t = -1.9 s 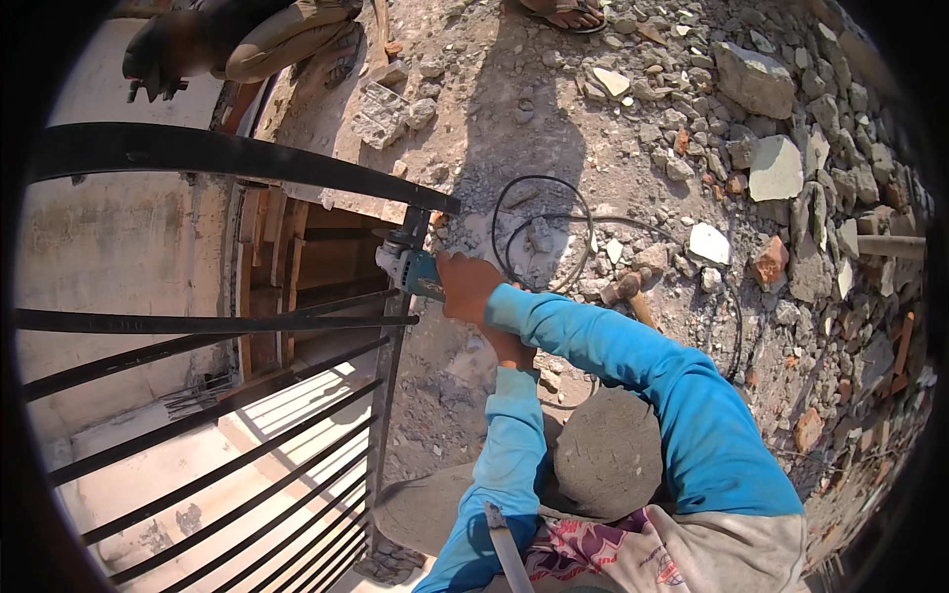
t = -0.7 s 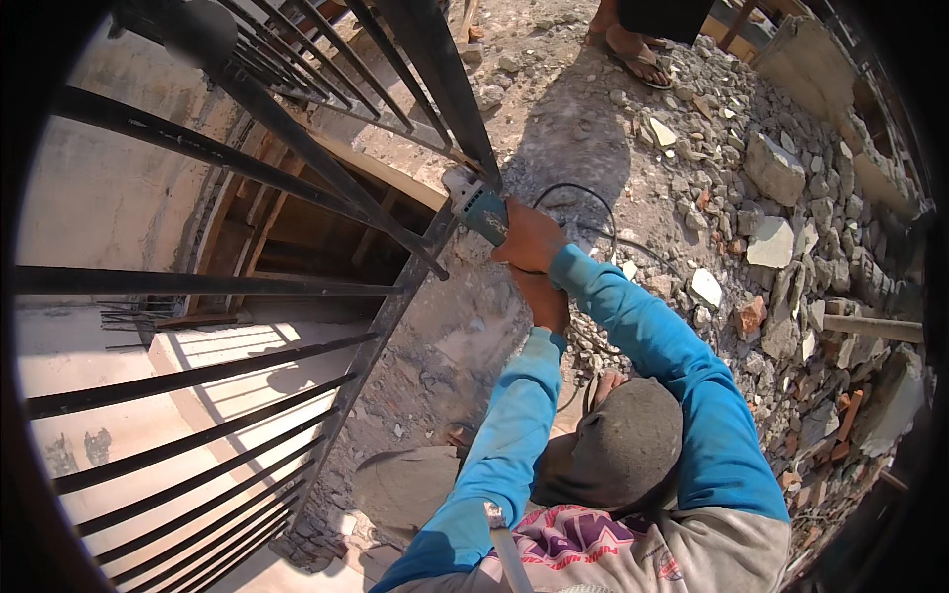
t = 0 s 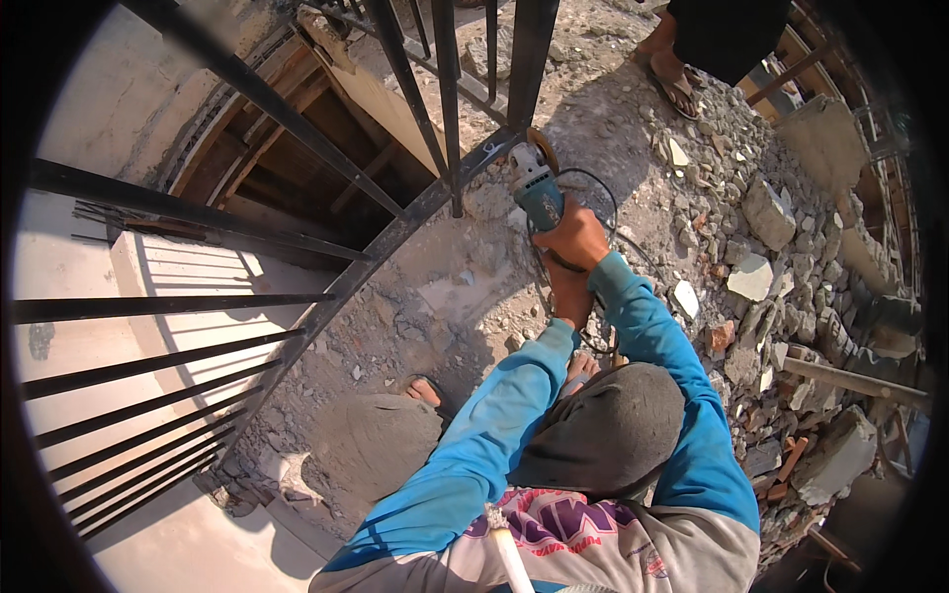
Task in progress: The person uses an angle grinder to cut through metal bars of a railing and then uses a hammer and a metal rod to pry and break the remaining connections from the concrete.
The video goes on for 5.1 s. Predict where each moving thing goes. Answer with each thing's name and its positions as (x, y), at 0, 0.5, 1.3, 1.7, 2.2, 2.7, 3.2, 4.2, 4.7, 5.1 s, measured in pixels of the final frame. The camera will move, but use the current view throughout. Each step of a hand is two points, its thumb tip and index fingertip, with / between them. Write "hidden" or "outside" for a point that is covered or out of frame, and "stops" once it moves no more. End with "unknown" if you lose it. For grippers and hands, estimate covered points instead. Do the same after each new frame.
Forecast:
teal angle grinder: (540, 196) (535, 212) (513, 243) (548, 246) (665, 285) (699, 362) (701, 414) (676, 429) (688, 431) (688, 422)
left hand: (605, 258)/(557, 236) (543, 258)/(526, 230) (534, 240)/(537, 241) (544, 256)/(545, 252) (441, 144)/(413, 156) (335, 45)/(375, 42) (328, 68)/(354, 61) (332, 53)/(368, 55) (341, 52)/(359, 46) (330, 51)/(366, 47)
right hand: (541, 238)/(565, 205) (546, 247)/(569, 215) (538, 259)/(545, 241) (536, 288)/(561, 255) (640, 314)/(669, 294) (674, 371)/(696, 369) (683, 415)/(699, 421) (664, 426)/(675, 438) (671, 432)/(687, 444) (672, 427)/(687, 434)

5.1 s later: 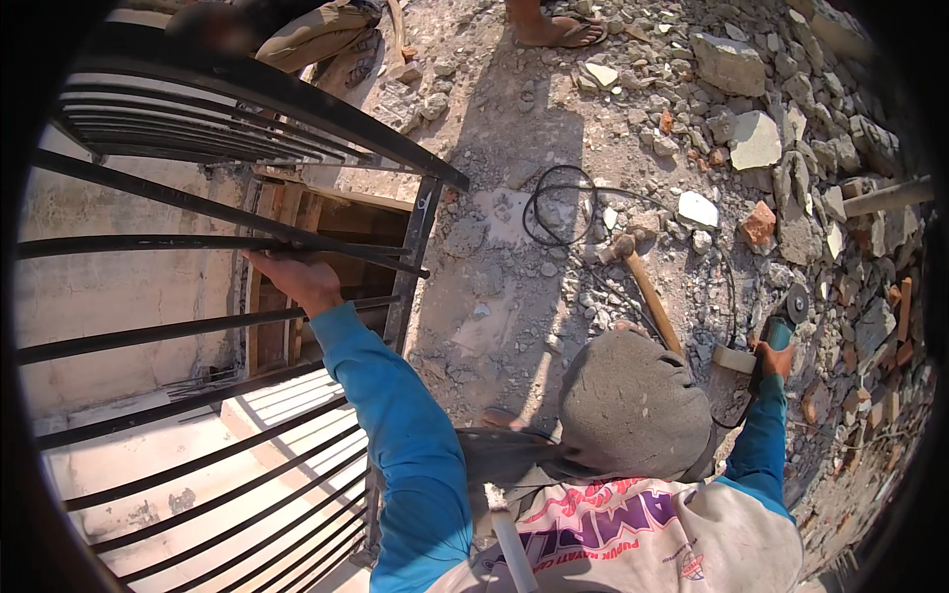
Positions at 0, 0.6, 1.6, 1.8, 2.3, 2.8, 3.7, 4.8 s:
wooden-handled hammer: (647, 289) (647, 289) (437, 194) (419, 195) (368, 200) (388, 166) (425, 172) (558, 225)
left hand: (245, 253)/(265, 229) (243, 259)/(266, 229) (241, 265)/(284, 250) (242, 259)/(286, 255) (242, 271)/(286, 256) (252, 261)/(290, 239) (265, 243)/(306, 225) (242, 270)/(286, 244)
right hand: (764, 344)/(785, 343) (744, 319)/(765, 308) (475, 215)/(469, 193) (456, 221)/(450, 197) (422, 208)/(408, 182) (421, 189)/(425, 174) (440, 179)/(448, 163) (542, 242)/(549, 250)

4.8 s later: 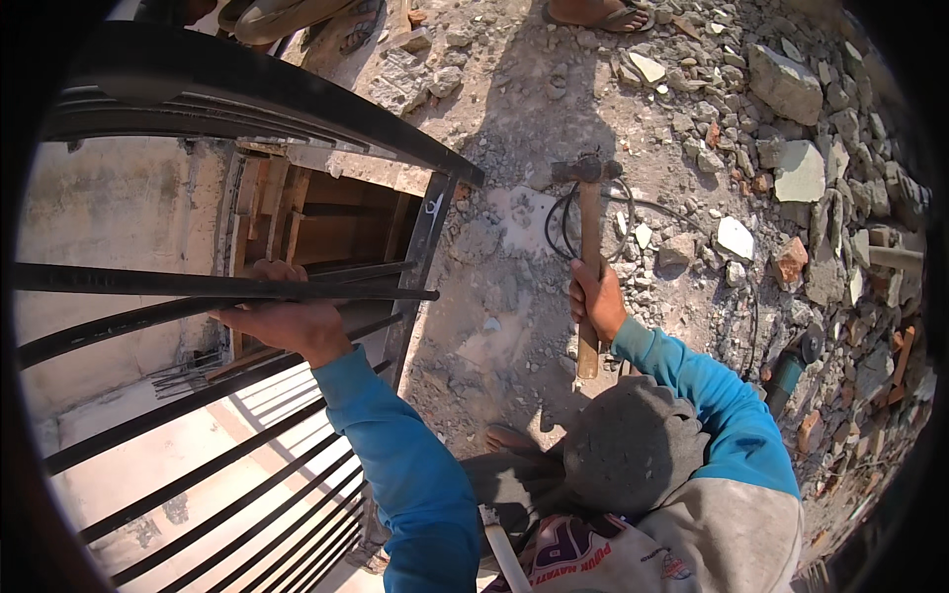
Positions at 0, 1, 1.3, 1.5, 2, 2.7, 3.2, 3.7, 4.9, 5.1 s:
wooden-handled hammer: (590, 245) (540, 249) (565, 274) (554, 285) (520, 329) (517, 356) (545, 354) (545, 354) (540, 320) (539, 333)
long metal chisel rod: hidden hidden hidden hidden hidden hidden hidden hidden (510, 499) (492, 488)
left hand: (211, 316)/(262, 280) (206, 309)/(260, 301) (207, 303)/(261, 302) (207, 309)/(263, 297) (211, 306)/(267, 286) (206, 310)/(265, 286) (206, 297)/(248, 268) (215, 293)/(254, 259) (494, 519)/(492, 521) (533, 508)/(526, 514)
right hand: (572, 265)/(578, 273) (524, 258)/(532, 270) (554, 281)/(561, 286) (548, 309)/(552, 307) (546, 353)/(548, 340) (551, 364)/(540, 349) (662, 357)/(664, 352) (661, 371)/(664, 367) (577, 338)/(569, 316) (575, 349)/(572, 326)

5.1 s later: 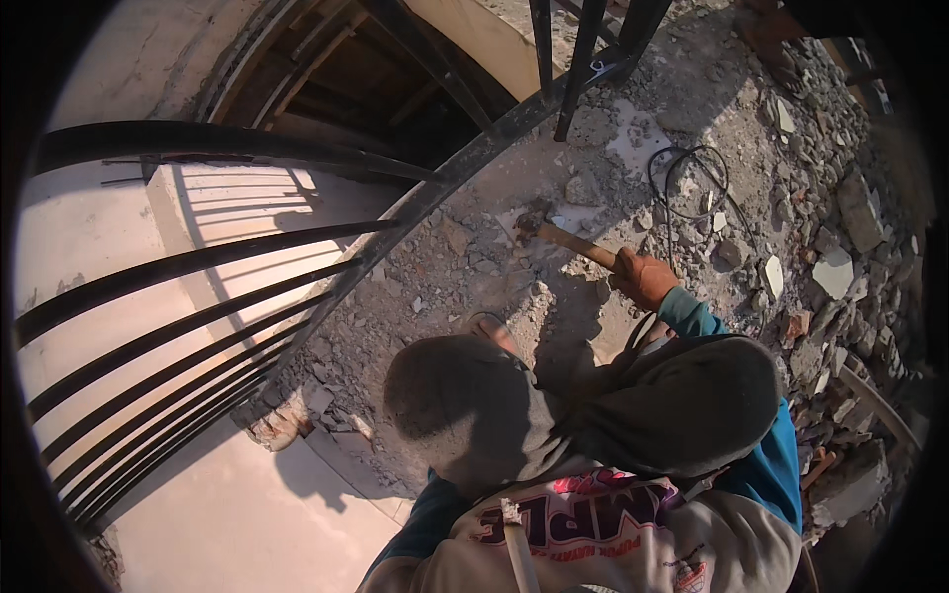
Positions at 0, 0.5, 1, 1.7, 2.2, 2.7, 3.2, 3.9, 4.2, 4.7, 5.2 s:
wooden-handled hammer: (583, 248) (565, 248) (635, 254) (710, 240) (873, 250) hidden (912, 301) hidden hidden hidden hidden
long metal chisel rod: (425, 390) (402, 311) (584, 218) (685, 214) (736, 180) (785, 146) (786, 90) (789, 89) (778, 88) (783, 89) (722, 67)
left hand: (447, 430)/(434, 432) (406, 355)/(402, 352) (606, 206)/(600, 212) (676, 129)/(683, 137) (701, 110)/(706, 120) (795, 178)/(802, 153) (809, 92)/(793, 95) (820, 83)/(793, 92) (807, 81)/(790, 90) (809, 82)/(793, 89) (758, 58)/(748, 63)
right hand: (611, 281)/(618, 259) (599, 282)/(603, 264) (639, 304)/(638, 301) (701, 285)/(699, 280) (803, 278)/(810, 233) (844, 196)/(847, 171) (875, 317)/(853, 285) unknown

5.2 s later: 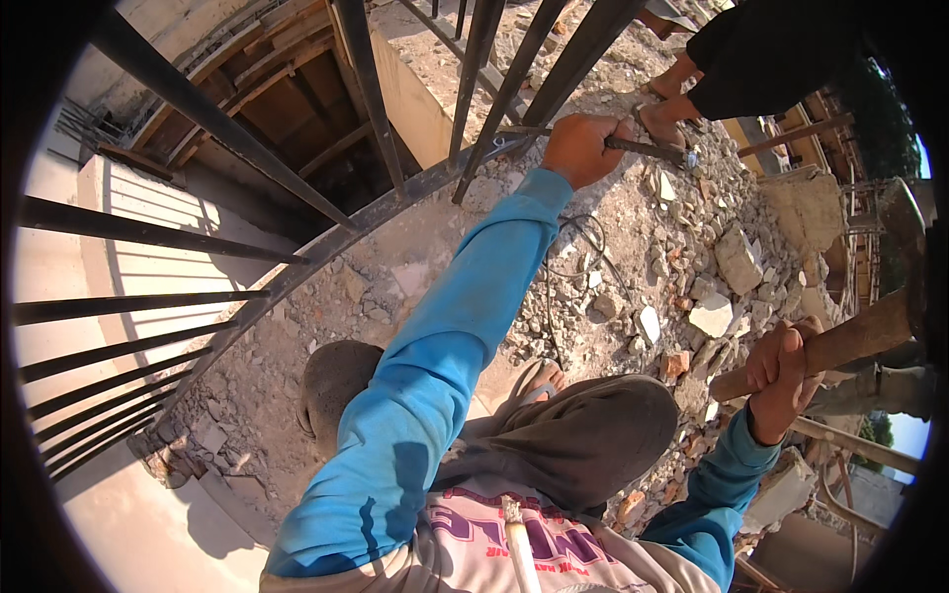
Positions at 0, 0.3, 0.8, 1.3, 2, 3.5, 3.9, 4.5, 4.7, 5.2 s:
wooden-handled hammer: (848, 339) (835, 309) (777, 284) (798, 313) (859, 311) (915, 367) (857, 314) (884, 406) (772, 289) (776, 309)
long metal chisel rod: (605, 141) (651, 162) (648, 149) (644, 140) (641, 123) (636, 123) (634, 123) (640, 135) (627, 141) (628, 155)
left hand: (637, 133)/(628, 137) (674, 156)/(664, 163) (673, 137)/(656, 152) (668, 125)/(654, 143) (664, 111)/(651, 122) (664, 107)/(645, 128) (660, 108)/(643, 125) (666, 123)/(652, 137) (657, 127)/(648, 141) (652, 144)/(639, 157)
right hand: (798, 338)/(789, 341) (814, 339)/(777, 322) (750, 311)/(739, 296) (755, 349)/(750, 318) (857, 326)/(823, 313) (902, 364)/(870, 357) (828, 324)/(801, 333) (857, 362)/(821, 363) (748, 304)/(741, 327) (732, 321)/(731, 335)

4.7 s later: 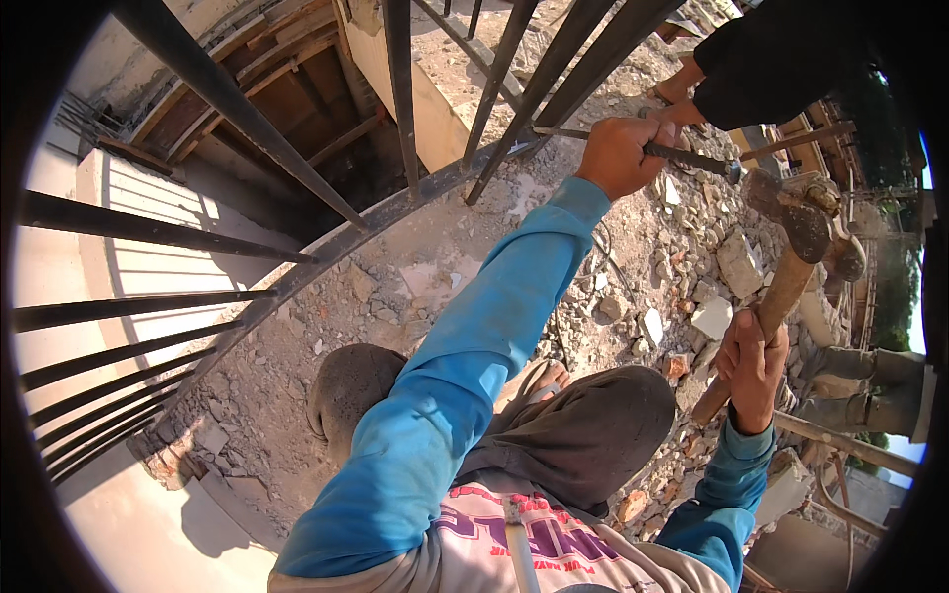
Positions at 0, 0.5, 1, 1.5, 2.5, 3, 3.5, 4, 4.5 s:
wooden-handled hammer: (780, 296) (783, 315) (804, 371) (820, 438) (672, 260) (647, 297) (634, 286) (813, 368) (821, 425)
long metal chisel rod: (645, 147) (645, 161) (639, 181) (641, 181) (484, 269) (650, 251) (659, 224) (664, 184) (660, 181)
left hand: (675, 135)/(665, 148) (669, 151)/(655, 163) (673, 170)/(649, 185) (672, 170)/(645, 183) (548, 255)/(517, 264) (678, 250)/(656, 247) (683, 221)/(659, 218) (685, 192)/(671, 188) (669, 190)/(670, 181)
right hand: (758, 310)/(750, 331) (743, 326)/(740, 339) (761, 357)/(754, 375) (806, 400)/(778, 412) (655, 264)/(655, 280) (630, 306)/(629, 315) (622, 301)/(622, 308) (765, 321)/(749, 336) (808, 379)/(785, 386)

